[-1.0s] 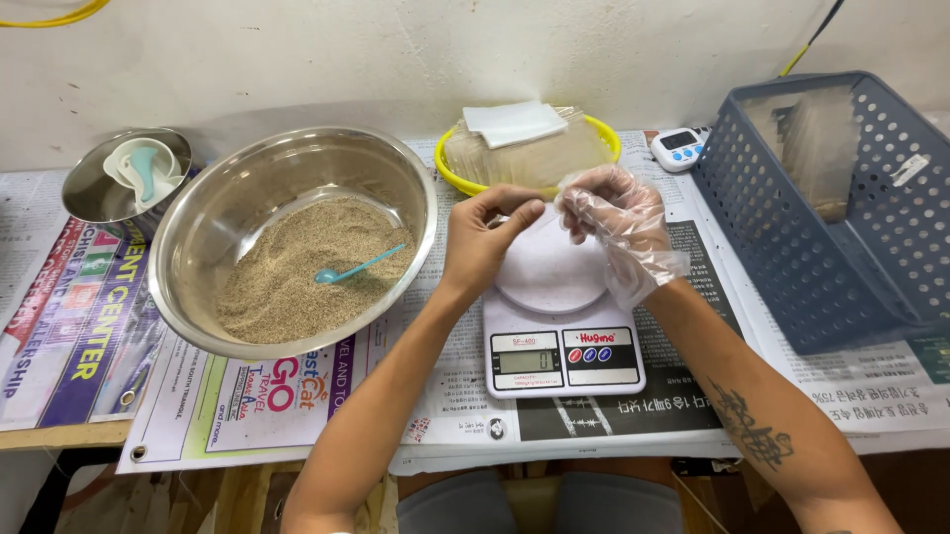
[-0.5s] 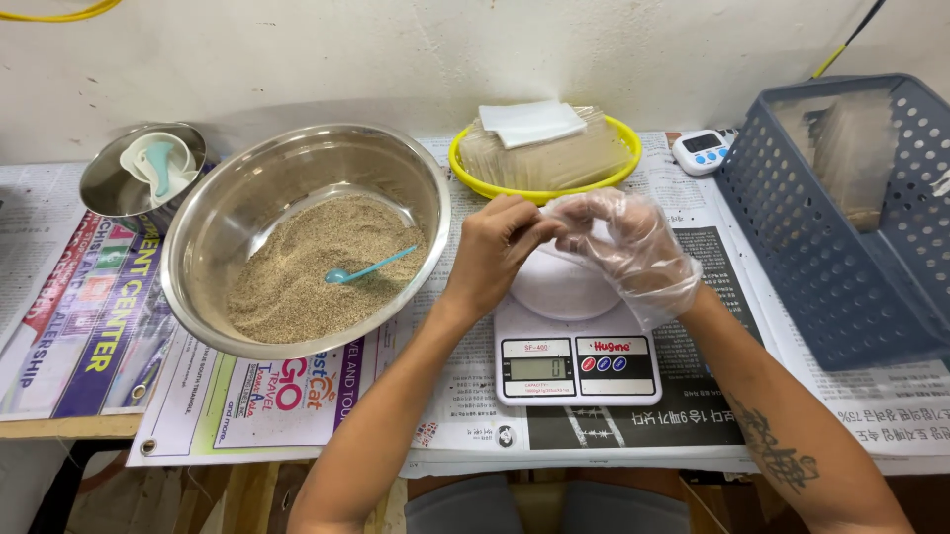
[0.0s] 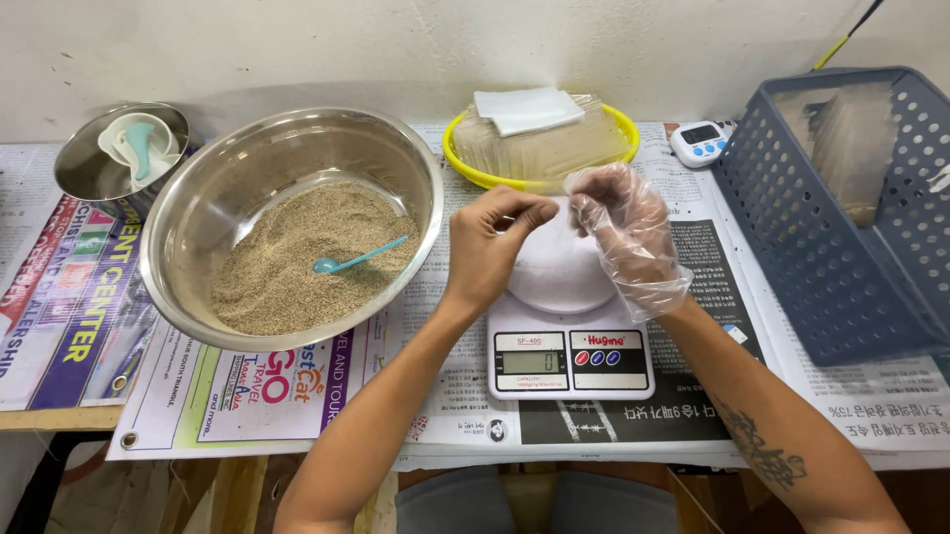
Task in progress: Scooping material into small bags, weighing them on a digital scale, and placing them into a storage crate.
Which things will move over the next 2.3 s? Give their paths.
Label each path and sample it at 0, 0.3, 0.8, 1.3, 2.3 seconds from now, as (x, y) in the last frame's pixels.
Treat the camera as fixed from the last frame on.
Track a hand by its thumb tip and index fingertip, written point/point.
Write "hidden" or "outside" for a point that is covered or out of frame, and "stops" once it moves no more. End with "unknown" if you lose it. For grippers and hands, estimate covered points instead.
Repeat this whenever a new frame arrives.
small clear plastic bag: (561, 225) (550, 226) (556, 222) (549, 226) (523, 229)
left hand: (562, 209)/(557, 207) (558, 212)/(538, 216) (559, 206)/(548, 213) (563, 215)/(542, 217) (524, 216)/(540, 197)
right hand: (573, 195)/(571, 191) (570, 198)/(578, 166) (579, 193)/(587, 164) (551, 212)/(562, 199) (552, 238)/(542, 220)

